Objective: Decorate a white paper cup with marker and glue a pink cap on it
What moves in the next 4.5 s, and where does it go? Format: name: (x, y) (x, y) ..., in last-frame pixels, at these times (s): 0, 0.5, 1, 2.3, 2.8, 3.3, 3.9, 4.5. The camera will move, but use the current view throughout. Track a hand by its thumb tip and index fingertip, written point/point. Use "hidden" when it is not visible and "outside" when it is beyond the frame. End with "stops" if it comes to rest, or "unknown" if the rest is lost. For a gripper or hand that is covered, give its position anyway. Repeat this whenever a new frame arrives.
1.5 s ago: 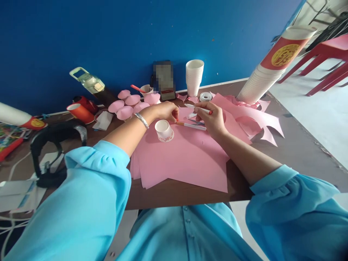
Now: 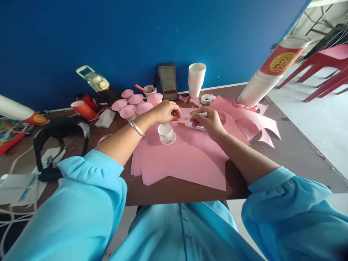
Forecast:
white marker with red end: (198, 115) (193, 115) (181, 118) stops
white marker with orange end: (193, 126) (193, 126) (193, 126) (195, 118) (206, 117) (186, 154) stops
red marker cap: (177, 114) (176, 114) (171, 119) stops
left hand: (176, 120)/(179, 119) (178, 121)/(178, 118) (169, 122)/(171, 120) (160, 122)/(166, 114) (166, 121)/(174, 122) unknown
right hand: (188, 113)/(192, 117) (187, 112)/(191, 117) (196, 121)/(196, 116) (187, 119)/(184, 114) (193, 114)/(197, 117) (178, 150)/(173, 149) (177, 149)/(170, 149) (175, 150)/(172, 151)

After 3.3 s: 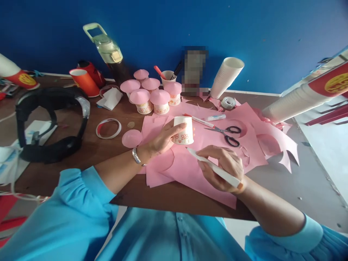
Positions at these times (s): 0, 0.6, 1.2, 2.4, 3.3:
white marker with orange end: (216, 169) (212, 169) (210, 167) stops
right hand: (201, 159)/(198, 159) (196, 156)/(193, 158) stops

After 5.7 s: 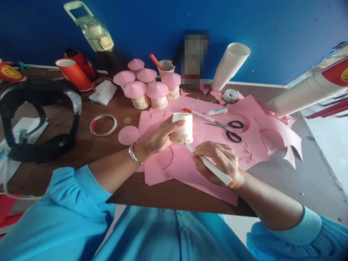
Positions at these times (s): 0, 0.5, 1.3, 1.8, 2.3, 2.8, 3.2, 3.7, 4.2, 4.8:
left hand: (187, 118)/(194, 128) (189, 122)/(194, 128) (183, 113)/(194, 114) (188, 119)/(192, 118) (188, 121)/(193, 122) (188, 122)/(192, 123) (190, 122)/(191, 122) (190, 125)/(192, 123) (189, 122)/(191, 119) (189, 125)/(188, 125)

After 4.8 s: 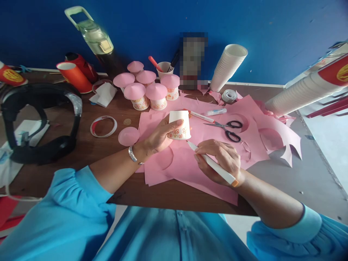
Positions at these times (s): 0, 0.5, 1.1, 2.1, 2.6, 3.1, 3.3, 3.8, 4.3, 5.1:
white paper cup with flower drawings: (179, 125) (182, 126) (182, 127) (183, 128) (183, 129) (184, 123) (186, 128) (190, 129) (193, 125) (187, 132)
white marker with orange end: (213, 164) (211, 163) (212, 162) (210, 164) (211, 166) (216, 144) (210, 133) (214, 132) (215, 128) (204, 134)
left hand: (188, 126)/(187, 125) (183, 121)/(191, 120) (182, 121)/(190, 121) (186, 123)/(191, 121) (188, 124)/(195, 117) (182, 115)/(190, 116) (185, 121)/(192, 120) (169, 104)/(185, 104) (179, 112)/(180, 113) (190, 125)/(193, 115)
right hand: (197, 152)/(196, 155) (196, 151)/(195, 154) (197, 149)/(195, 153) (196, 152)/(192, 155) (195, 153)/(194, 158) (201, 141)/(198, 133) (189, 143)/(196, 124) (192, 143)/(200, 126) (192, 140)/(204, 119) (187, 144)/(192, 125)

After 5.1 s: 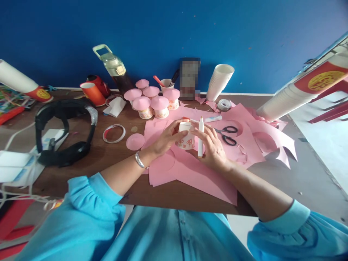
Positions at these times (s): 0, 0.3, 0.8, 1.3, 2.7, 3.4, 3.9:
white paper cup with flower drawings: (186, 136) (180, 130) (181, 131) (182, 132) (182, 132) (183, 132) (182, 129)
white marker with orange end: (201, 137) (210, 153) (206, 160) (205, 159) (204, 161) (204, 161) (208, 155)
left hand: (189, 130)/(192, 121) (179, 123)/(185, 125) (184, 128)/(189, 124) (184, 124)/(192, 124) (184, 125)/(189, 121) (186, 127)/(190, 121) (180, 121)/(187, 117)
right hand: (187, 147)/(189, 129) (199, 150)/(191, 141) (195, 154)/(190, 152) (194, 153)/(190, 153) (193, 153)/(190, 154) (192, 154)/(189, 153) (197, 150)/(193, 146)

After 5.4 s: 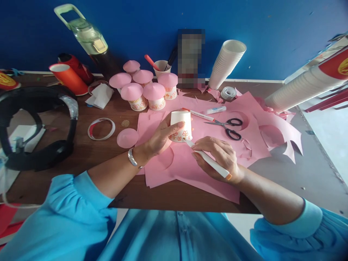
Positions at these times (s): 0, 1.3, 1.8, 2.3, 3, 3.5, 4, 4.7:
left hand: (186, 121)/(190, 117) (182, 121)/(188, 114) (179, 119)/(186, 115) (178, 116)/(187, 111) (176, 114)/(188, 119) (181, 117)/(190, 120) (183, 120)/(191, 118) (185, 119)/(192, 120)

